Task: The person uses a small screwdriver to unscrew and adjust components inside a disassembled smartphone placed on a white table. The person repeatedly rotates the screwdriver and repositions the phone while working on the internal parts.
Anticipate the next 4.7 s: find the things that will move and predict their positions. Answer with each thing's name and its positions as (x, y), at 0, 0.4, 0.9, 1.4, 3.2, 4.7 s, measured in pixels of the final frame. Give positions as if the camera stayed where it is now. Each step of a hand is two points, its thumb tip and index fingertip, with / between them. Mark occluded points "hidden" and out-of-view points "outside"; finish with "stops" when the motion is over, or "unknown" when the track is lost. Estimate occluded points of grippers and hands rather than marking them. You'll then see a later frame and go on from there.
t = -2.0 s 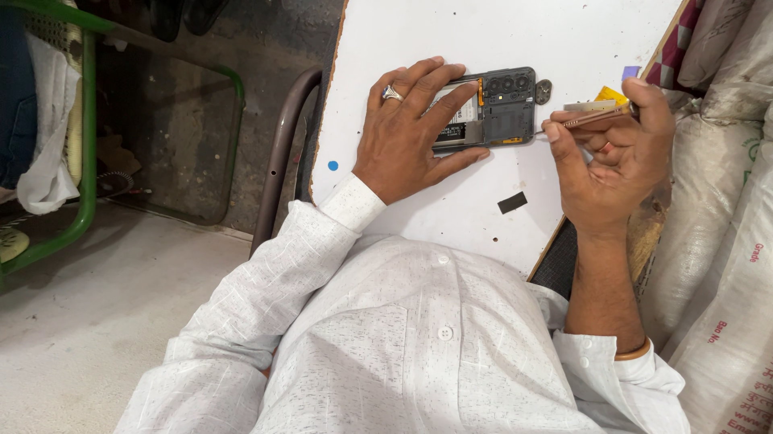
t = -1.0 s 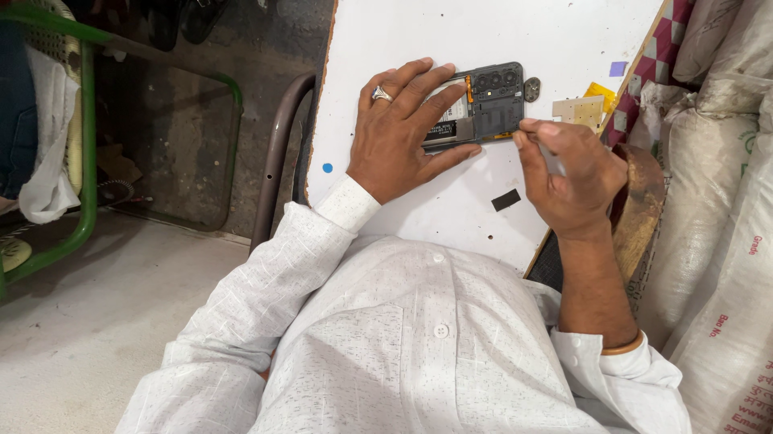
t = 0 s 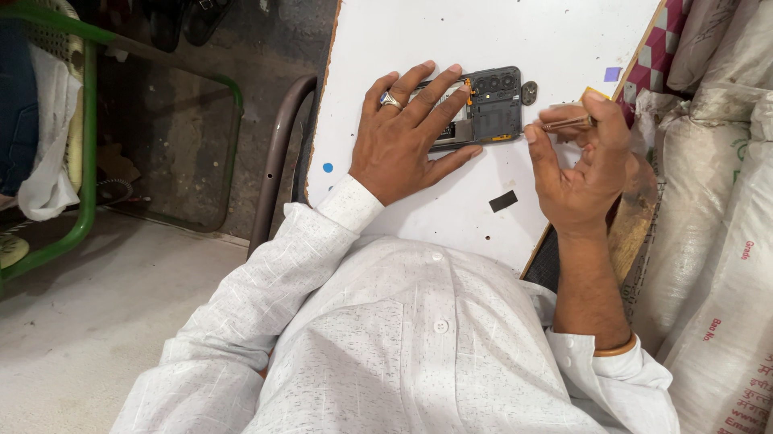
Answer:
opened dark grey smartphone: (457, 113) (458, 112) (472, 111) (474, 105) hidden (461, 107)
small copper-coloured screwdriver: (562, 124) (561, 127) (580, 127) (585, 117) hidden (557, 115)
left hand: (478, 153)/(465, 93) (479, 152)/(465, 92) (484, 151)/(476, 90) (490, 148)/(483, 87) (427, 4)/outside (476, 143)/(465, 82)
right hand: (531, 126)/(587, 96) (530, 131)/(583, 104) (553, 137)/(594, 112) (557, 132)/(602, 107) (528, 21)/outside (537, 124)/(590, 84)

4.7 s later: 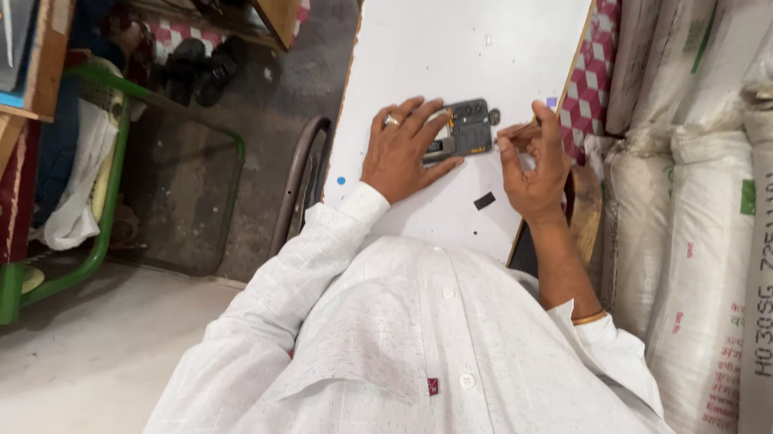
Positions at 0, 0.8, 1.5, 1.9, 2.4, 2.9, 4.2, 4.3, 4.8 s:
opened dark grey smartphone: (444, 133) (446, 130) (444, 131) (444, 130) (446, 131) (446, 133) (446, 111) (447, 109) (448, 116)
small copper-coloured screwdriver: (517, 133) (519, 131) (522, 130) (521, 132) (522, 135) (522, 137) (524, 114) (525, 113) (533, 121)
left hand: (458, 160)/(446, 114) (459, 161)/(446, 113) (459, 161)/(447, 113) (460, 161)/(448, 112) (460, 163)/(449, 114) (462, 165)/(450, 115) (461, 143)/(451, 94) stops
right hand: (503, 142)/(536, 108) (503, 136)/(537, 106) (500, 132)/(542, 107) (500, 135)/(539, 110) (499, 143)/(543, 116) (500, 143)/(544, 118) (503, 128)/(547, 95) (505, 128)/(552, 93) (513, 139)/(564, 107)

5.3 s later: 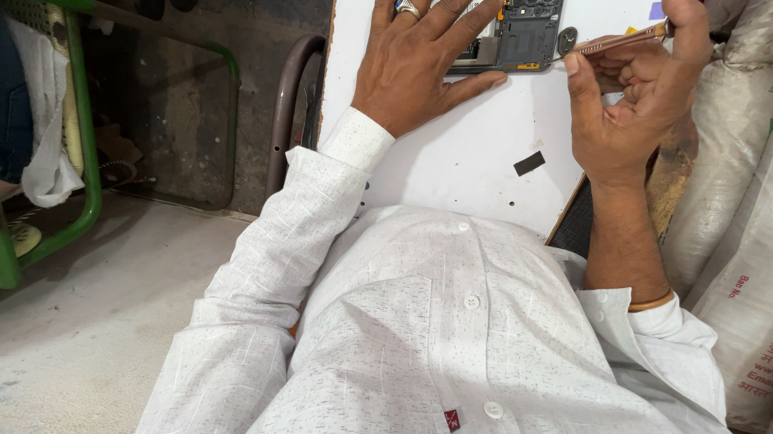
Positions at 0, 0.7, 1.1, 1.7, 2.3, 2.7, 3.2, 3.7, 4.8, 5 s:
right hand: (574, 66)/(666, 16) (569, 64)/(656, 19) (575, 58)/(659, 25) (575, 64)/(658, 24) (569, 50)/(640, 21) (573, 61)/(646, 23) (569, 57)/(657, 11) (563, 59)/(651, 7) (575, 63)/(662, 15) (576, 63)/(661, 19)

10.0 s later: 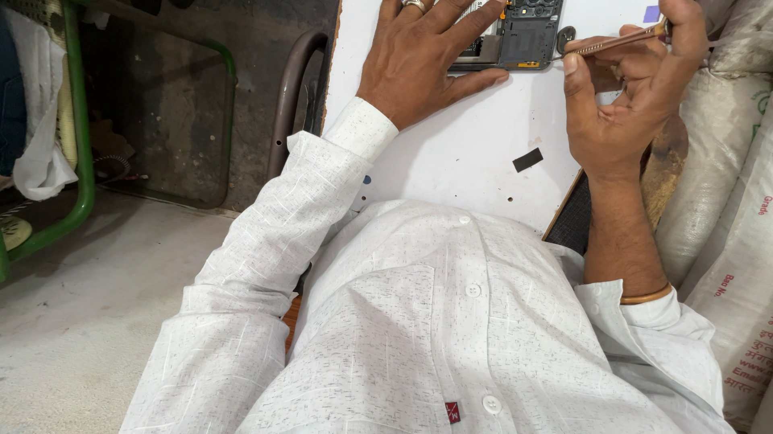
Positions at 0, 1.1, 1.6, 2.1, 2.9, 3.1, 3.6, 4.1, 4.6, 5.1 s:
small copper-coloured screwdriver: (612, 42) (613, 43) (609, 46) (605, 48) (595, 44) (603, 38) (607, 36) (615, 40) (612, 38) (603, 44)
right hand: (573, 66)/(662, 21) (573, 62)/(656, 20) (571, 62)/(650, 23) (569, 61)/(646, 28) (564, 60)/(636, 13) (560, 60)/outside (570, 68)/outside (572, 65)/(663, 9) (570, 58)/(657, 9) (565, 54)/(641, 15)

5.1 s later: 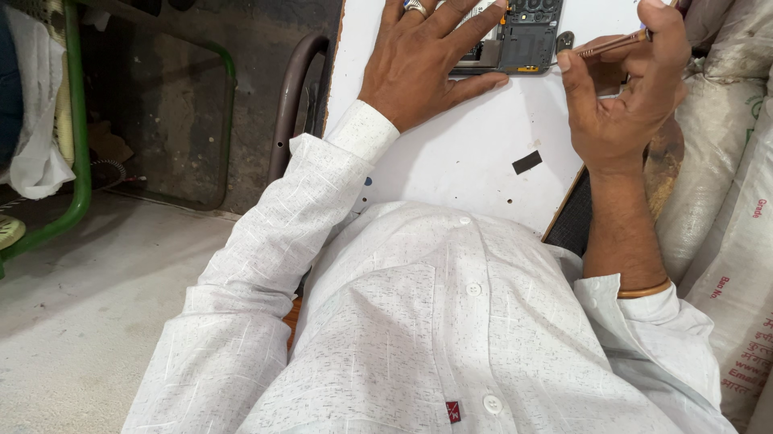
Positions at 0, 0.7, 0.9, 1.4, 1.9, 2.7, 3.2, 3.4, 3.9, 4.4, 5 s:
opened dark grey smartphone: (489, 35) (487, 36) (488, 36) (486, 35) (485, 34) (486, 35) (470, 39) (453, 46) (442, 18) (466, 113) (468, 123)
small copper-coloured screwdriver: (603, 47) (598, 50) (603, 47) (598, 49) (594, 54) (632, 37) (631, 37) (626, 36) (621, 35) (634, 39) (621, 62)
left hand: (502, 84)/(500, 7) (499, 82)/(496, 8) (500, 84)/(498, 8) (500, 84)/(498, 9) (499, 82)/(497, 5) (500, 82)/outside (485, 86)/outside (460, 75)/(463, 3) (415, 26)/outside (474, 106)/(484, 67) (477, 123)/(485, 78)
right hand: (565, 57)/(640, 19) (557, 56)/(637, 16) (562, 56)/(638, 18) (556, 56)/(637, 17) (557, 63)/(630, 28) (599, 53)/(693, 14) (600, 51)/(696, 10) (595, 54)/(688, 13) (587, 53)/(679, 10) (597, 62)/(699, 16) (578, 78)/(695, 49)

